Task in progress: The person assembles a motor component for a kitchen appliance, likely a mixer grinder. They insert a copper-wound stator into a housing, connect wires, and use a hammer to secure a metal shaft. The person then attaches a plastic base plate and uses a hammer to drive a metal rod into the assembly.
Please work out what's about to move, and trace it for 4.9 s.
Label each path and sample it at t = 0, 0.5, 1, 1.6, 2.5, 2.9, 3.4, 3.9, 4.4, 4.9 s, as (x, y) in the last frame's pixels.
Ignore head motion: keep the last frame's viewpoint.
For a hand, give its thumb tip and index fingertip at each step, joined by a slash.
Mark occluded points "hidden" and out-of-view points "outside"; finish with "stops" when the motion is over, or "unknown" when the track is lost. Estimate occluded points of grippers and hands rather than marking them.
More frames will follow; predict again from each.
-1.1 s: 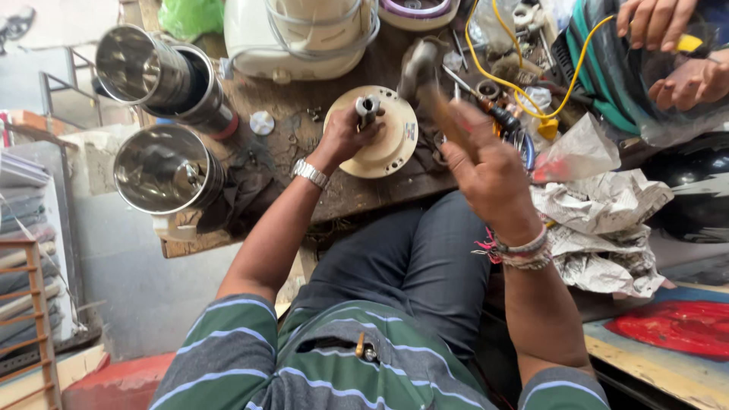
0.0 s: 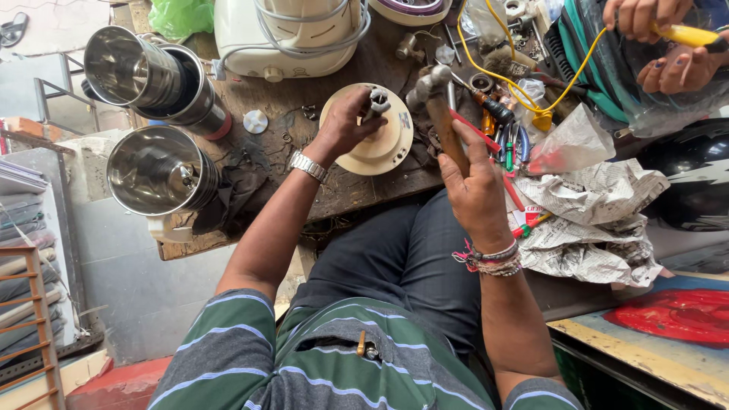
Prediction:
wooden-handled ball-peen hammer: (441, 114) (534, 60) (445, 75) (538, 72) (414, 127) (463, 119) (478, 92) stops
right hand: (441, 158)/(457, 122) (493, 152)/(540, 109) (455, 145)/(480, 100) (504, 146)/(552, 96) (419, 162)/(433, 123) (472, 146)/(471, 117) (541, 123)/(586, 81) (445, 142)/(460, 112) (476, 90)/(505, 38) (477, 129)/(508, 83)

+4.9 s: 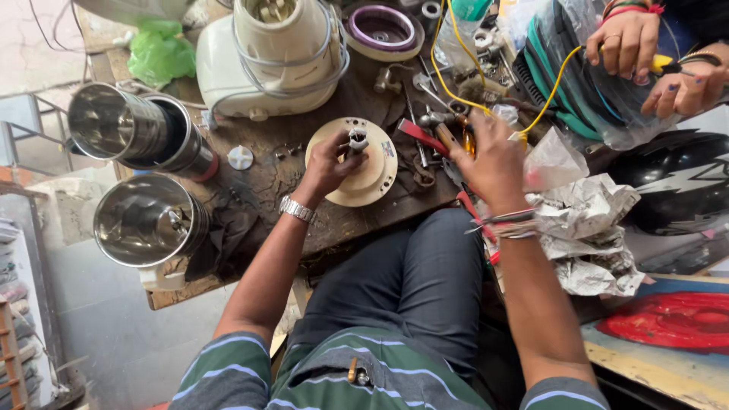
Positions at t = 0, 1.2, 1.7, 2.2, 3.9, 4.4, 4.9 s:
wooden-handled ball-peen hammer: (447, 137) (407, 138) (405, 149) (396, 145) (445, 163) (439, 143) (439, 143)
short steel pipe: (357, 141) (354, 136) (353, 139) (347, 145) (350, 66) (371, 66) (365, 86)
left hand: (366, 157)/(361, 136) (361, 151)/(343, 121) (361, 158)/(358, 140) (357, 159)/(352, 139) (366, 89)/(358, 77) (378, 78)/(370, 60) (326, 71)/(318, 74)
right hand: (456, 153)/(480, 109) (410, 168)/(421, 134) (412, 169)/(423, 127) (406, 174)/(411, 134) (403, 178)/(411, 151) (391, 181)/(409, 145) (395, 182)/(402, 154)

